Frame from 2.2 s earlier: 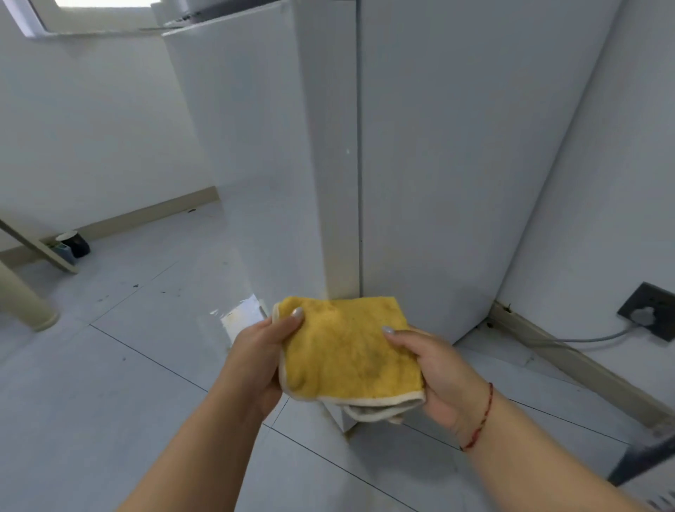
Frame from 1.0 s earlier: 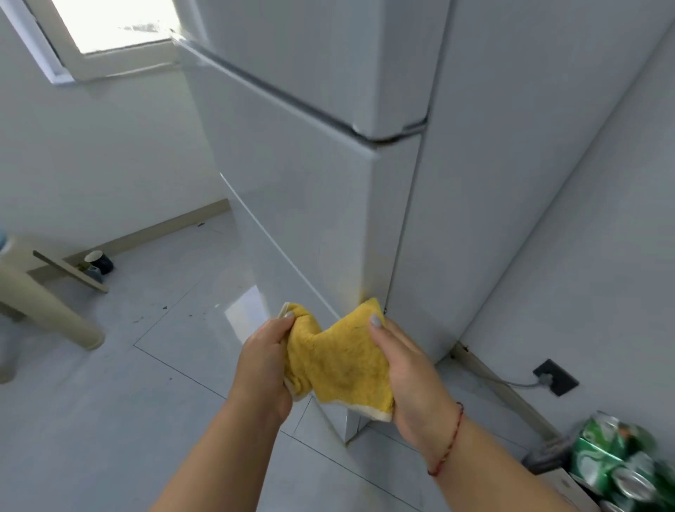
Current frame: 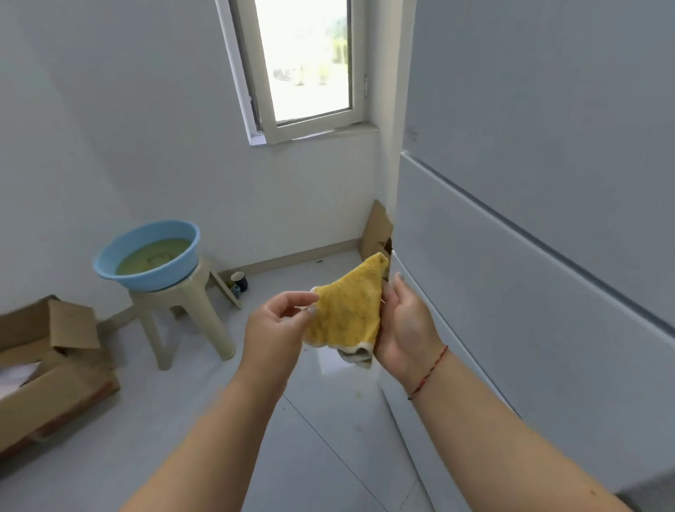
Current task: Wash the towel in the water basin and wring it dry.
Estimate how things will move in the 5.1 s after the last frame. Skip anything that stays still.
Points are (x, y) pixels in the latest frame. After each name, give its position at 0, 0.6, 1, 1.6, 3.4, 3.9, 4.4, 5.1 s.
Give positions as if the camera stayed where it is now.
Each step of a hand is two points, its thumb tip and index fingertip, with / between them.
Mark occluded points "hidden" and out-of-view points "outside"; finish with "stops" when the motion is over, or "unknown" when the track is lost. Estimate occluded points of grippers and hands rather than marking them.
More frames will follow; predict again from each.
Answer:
yellow towel with white trim: (348, 309) (202, 220) (128, 218) (126, 216) (144, 254) (116, 237) (142, 254) (138, 223)
left hand: (317, 307)/(322, 298) (181, 208)/(188, 204) (95, 214)/(85, 197) (93, 221)/(93, 213) (131, 243)/(132, 250) unknown
right hand: (400, 275)/(349, 284) (208, 226)/(210, 221) (165, 207)/(159, 206) (169, 206)/(156, 203) (155, 247)/(167, 253) (102, 238)/(109, 242) (152, 245)/(170, 255) (149, 223)/(147, 221)

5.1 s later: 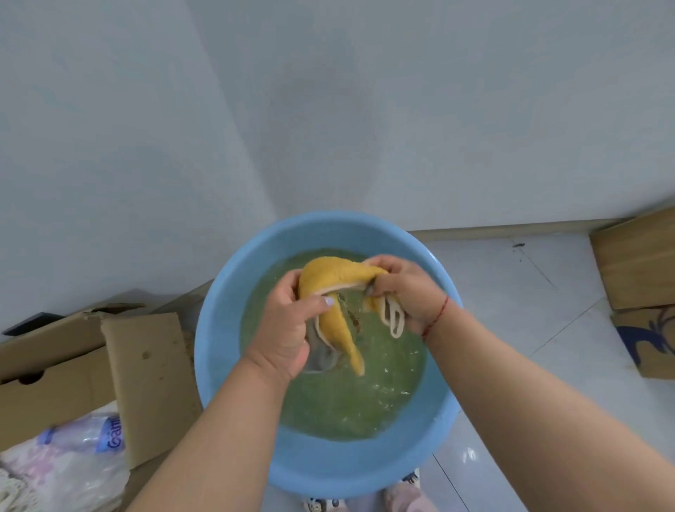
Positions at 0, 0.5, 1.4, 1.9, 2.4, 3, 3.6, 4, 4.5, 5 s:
yellow towel with white trim: (337, 290) (336, 311) (332, 322) (335, 321) (337, 332) (338, 339) (345, 302) (362, 317) (372, 289) (465, 240)
left hand: (330, 300)/(326, 280) (302, 296)/(296, 282) (332, 280)/(340, 302) (329, 250)/(322, 265) (336, 297)/(328, 296) (329, 309)/(327, 312) (330, 265)/(334, 276) (330, 335)/(352, 284) (380, 259)/(376, 253) (441, 218)/(432, 194)
right hand: (369, 295)/(355, 274) (342, 321)/(331, 328) (326, 348)/(340, 336) unknown

